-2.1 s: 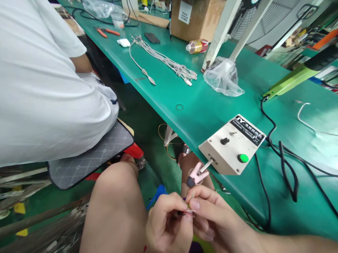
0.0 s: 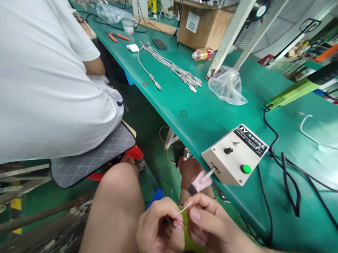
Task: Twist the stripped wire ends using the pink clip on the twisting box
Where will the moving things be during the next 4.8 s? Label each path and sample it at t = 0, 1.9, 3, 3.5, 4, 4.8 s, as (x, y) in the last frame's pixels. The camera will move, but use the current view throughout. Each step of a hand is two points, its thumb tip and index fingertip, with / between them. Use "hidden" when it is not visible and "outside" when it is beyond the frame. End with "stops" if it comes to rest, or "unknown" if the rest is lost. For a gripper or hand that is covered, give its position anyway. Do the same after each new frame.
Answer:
gray cable with stripped colored wires: (175, 216) (174, 199) (169, 207) (180, 217) (175, 209) (177, 202)
left hand: (175, 213)/(180, 222) (174, 196)/(178, 199) (175, 204)/(177, 209) (180, 213)/(186, 219) (176, 207)/(178, 209) (179, 197)/(182, 203)
right hand: (191, 210)/(185, 210) (207, 175)/(190, 176) (198, 201)/(194, 204) (194, 202)/(188, 208) (207, 173)/(193, 173) (203, 207)/(187, 183)

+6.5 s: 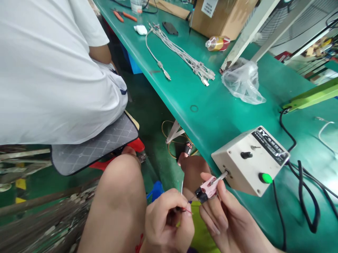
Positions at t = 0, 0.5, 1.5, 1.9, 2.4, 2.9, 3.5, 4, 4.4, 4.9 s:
gray cable with stripped colored wires: (183, 209) (185, 208) (185, 221) (191, 228) (194, 227) (180, 205) (185, 206) (180, 211) (186, 220) (184, 219)
left hand: (183, 204)/(189, 210) (184, 205)/(191, 211) (182, 214)/(188, 221) (190, 223)/(196, 232) (197, 237)/(198, 237) (182, 204)/(184, 203) (187, 200)/(192, 205) (179, 206)/(185, 209) (183, 216)/(192, 222) (182, 214)/(191, 218)
right hand: (220, 178)/(199, 174) (215, 190)/(197, 172) (204, 214)/(202, 221) (203, 213)/(199, 220) (205, 200)/(204, 214) (221, 176)/(201, 174) (221, 181)/(200, 171) (207, 210)/(194, 197) (200, 213)/(196, 215) (208, 204)/(208, 218)

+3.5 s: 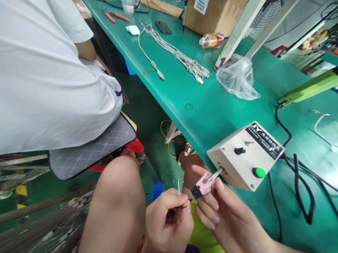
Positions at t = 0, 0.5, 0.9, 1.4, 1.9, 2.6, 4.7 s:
gray cable with stripped colored wires: (181, 204) (175, 209) (181, 218) (179, 217) (186, 220) (186, 222) hidden
left hand: (183, 199)/(187, 203) (175, 205)/(180, 207) (180, 214)/(187, 220) (178, 212)/(186, 216) (183, 215)/(194, 221) (189, 218)/(194, 226) (130, 171)/(135, 179)
right hand: (214, 178)/(195, 169) (202, 207)/(190, 195) (194, 210)/(191, 213) (201, 201)/(203, 215) (197, 214)/(194, 215) (199, 219)/(197, 217) outside

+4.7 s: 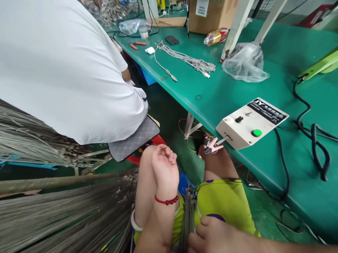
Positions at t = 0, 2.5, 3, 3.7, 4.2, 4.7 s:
gray cable with stripped colored wires: hidden (204, 169) (198, 167) (196, 168) (192, 161) (194, 159)
right hand: outside (204, 162)/(203, 168) (204, 163)/(199, 168) (198, 163)/(193, 168) (210, 145)/(203, 166) (220, 140)/(204, 141)

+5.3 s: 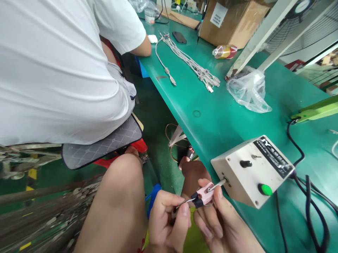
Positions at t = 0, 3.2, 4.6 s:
gray cable with stripped colored wires: (178, 207) (176, 218) (180, 210)
left hand: (181, 202)/(181, 209) (178, 216)/(180, 216) (184, 204)/(187, 210)
right hand: (216, 184)/(196, 182) (209, 201)/(206, 234) (207, 211)/(191, 199)

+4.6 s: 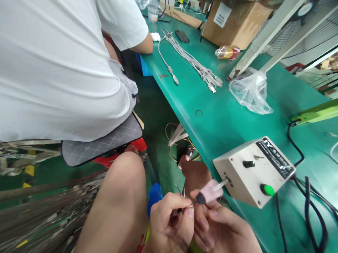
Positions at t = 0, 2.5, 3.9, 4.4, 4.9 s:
gray cable with stripped colored wires: (182, 209) (182, 198) (194, 228) (187, 217) (179, 200)
right hand: (209, 210)/(192, 198) (218, 190)/(204, 175) (204, 227)/(198, 228) (202, 210)/(195, 213) (222, 184)/(198, 177)

